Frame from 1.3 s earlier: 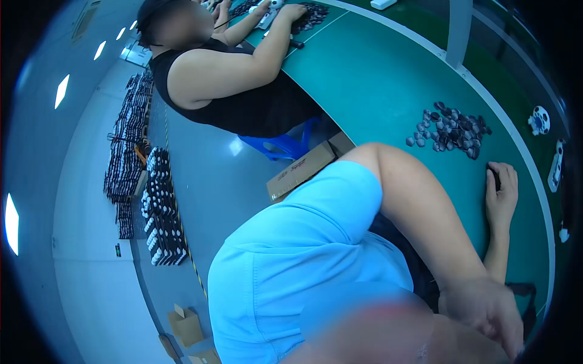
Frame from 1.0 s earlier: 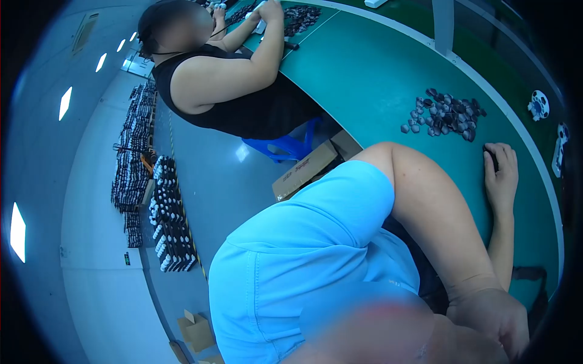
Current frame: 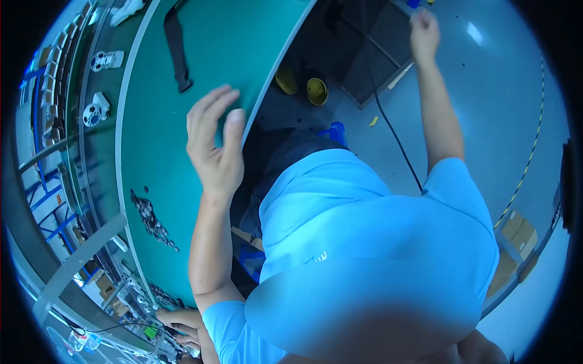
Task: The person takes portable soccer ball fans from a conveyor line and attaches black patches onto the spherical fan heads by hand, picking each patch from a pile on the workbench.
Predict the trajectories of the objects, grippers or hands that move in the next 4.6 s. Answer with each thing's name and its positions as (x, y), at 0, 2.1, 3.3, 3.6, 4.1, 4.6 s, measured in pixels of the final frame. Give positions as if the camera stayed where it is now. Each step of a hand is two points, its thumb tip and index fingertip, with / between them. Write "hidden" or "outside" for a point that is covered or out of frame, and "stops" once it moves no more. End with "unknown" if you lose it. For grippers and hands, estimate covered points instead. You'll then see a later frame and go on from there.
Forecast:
left hand: (247, 122)/(229, 95) (218, 164)/(202, 144) (196, 194)/(188, 179) (179, 191)/(177, 188) (169, 189)/(169, 186) (172, 208)/(170, 205)
right hand: (411, 15)/(415, 13) (332, 70)/(345, 64) (141, 185)/(134, 180) (145, 191)/(141, 188) (145, 191)/(141, 188) (147, 200)/(141, 201)

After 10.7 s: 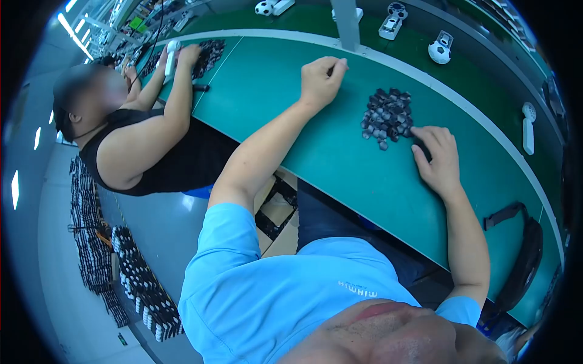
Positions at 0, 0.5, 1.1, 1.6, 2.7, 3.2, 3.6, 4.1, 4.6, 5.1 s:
soccer ball fan with black patches: (273, 7) (273, 7) (273, 7) (273, 7) (273, 7) (273, 7) (273, 7) (273, 7) (361, 16) (375, 25)
left hand: (349, 64)/(347, 70) (383, 51)/(383, 57) (436, 68)/(434, 55) (420, 70)/(432, 60) unknown
right hand: (419, 145)/(419, 135) (420, 146)/(422, 136) (418, 146)/(420, 134) (418, 150)/(421, 140) (403, 142)/(406, 134) (400, 138)/(402, 130) (397, 136)/(398, 125) (400, 132)/(401, 121) (400, 138)/(402, 127) (399, 137)/(402, 129)

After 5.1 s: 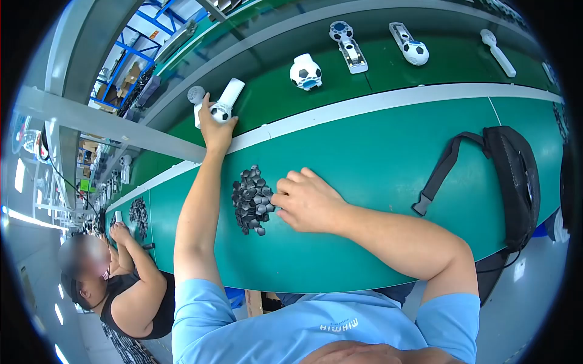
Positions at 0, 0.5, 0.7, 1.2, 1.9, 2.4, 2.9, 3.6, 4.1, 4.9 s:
white soccer ball fan with clear-front handle: hidden hidden hidden (122, 173) (122, 173) (122, 173) (122, 173) (128, 165) (110, 229) (249, 232)
white handheld fan with round grille head: (197, 104) (197, 104) (211, 93) (177, 100) (202, 169) (194, 124) stops
soccer ball fan with black patches: (225, 103) (245, 87) (254, 87) stops
left hand: (235, 118)/(209, 97) (249, 95)/(227, 76) (222, 100)/(200, 103) (199, 110)/(190, 103) (208, 157)/(216, 142) (179, 166)/(182, 158) (141, 171)/(134, 170) (143, 164)/(137, 165) (130, 203)/(132, 193) (270, 221)/(258, 187)
right hand: (284, 214)/(282, 205) (284, 214)/(282, 205) (284, 213)/(283, 204) (279, 215)/(273, 206) (267, 216)/(260, 208) (261, 218)/(251, 210) (255, 212)/(245, 202) (252, 209)/(244, 197) (254, 211)/(244, 203) (284, 203)/(284, 197)

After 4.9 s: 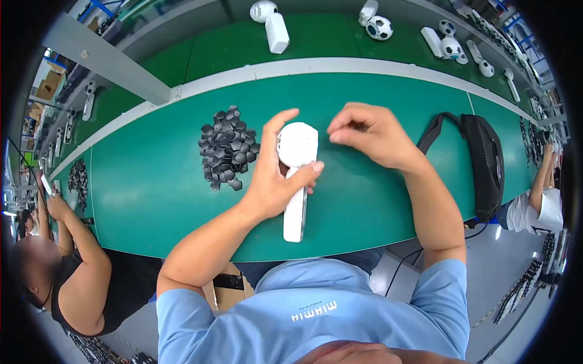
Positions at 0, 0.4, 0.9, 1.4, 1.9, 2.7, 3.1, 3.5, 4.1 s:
white soccer ball fan with clear-front handle: (296, 177) (297, 182) (301, 184) (299, 185) (296, 183) (296, 186) (305, 203) (296, 198) (196, 173)
black pentagon patch: hidden (311, 139) (311, 143) (309, 145) (316, 132) (308, 142) (277, 135) (242, 128) (189, 121)
left hand: (317, 165)/(294, 118) (313, 173)/(294, 127) (308, 170)/(289, 125) (310, 173)/(291, 126) (310, 173)/(290, 125) (310, 176)/(292, 128) (313, 202)/(312, 145) (307, 192)/(298, 137) (196, 146)/(202, 91)
right hand: (334, 142)/(333, 136) (313, 136)/(308, 131) (314, 123)/(298, 126) (313, 149)/(312, 135) (323, 136)/(316, 128) (313, 161)/(309, 138) (307, 191)/(300, 143) (301, 180)/(294, 143) (263, 152)/(253, 142)

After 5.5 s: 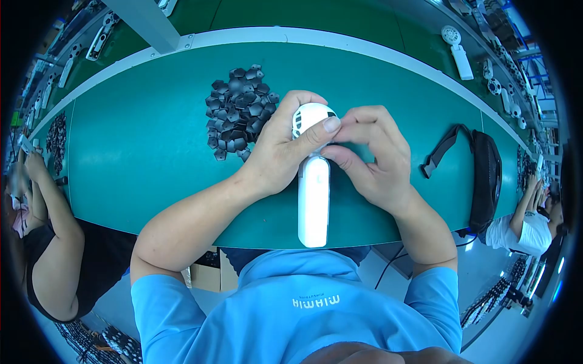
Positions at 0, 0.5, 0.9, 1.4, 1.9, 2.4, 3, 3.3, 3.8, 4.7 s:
white soccer ball fan with clear-front handle: (313, 171) (305, 178) (309, 171) (302, 170) (308, 168) (306, 168) (310, 175) (307, 171) (203, 132) (301, 114)
black pentagon patch: (329, 115) (328, 116) (327, 117) (314, 112) (324, 119) (326, 122) hidden hidden hidden hidden
black pentagon patch: hidden (335, 142) (326, 145) (314, 141) (321, 146) (323, 145) (316, 123) (282, 108) (201, 80) hidden
left hand: (333, 120)/(326, 108) (328, 124)/(324, 114) (312, 103)/(325, 109) (295, 96)/(313, 104) (314, 116)/(307, 99) (317, 117)/(310, 101) (302, 116)/(311, 106) (297, 104)/(312, 98) (185, 38)/(237, 37) (261, 94)/(325, 128)
right hand: (329, 156)/(335, 136) (325, 164)/(327, 120) (334, 140)/(327, 102) (329, 143)/(328, 107) (322, 159)/(329, 139) (322, 157)/(333, 140) (310, 170)/(320, 115) (325, 144)/(325, 101) (295, 134)/(290, 115) (322, 160)/(323, 142)

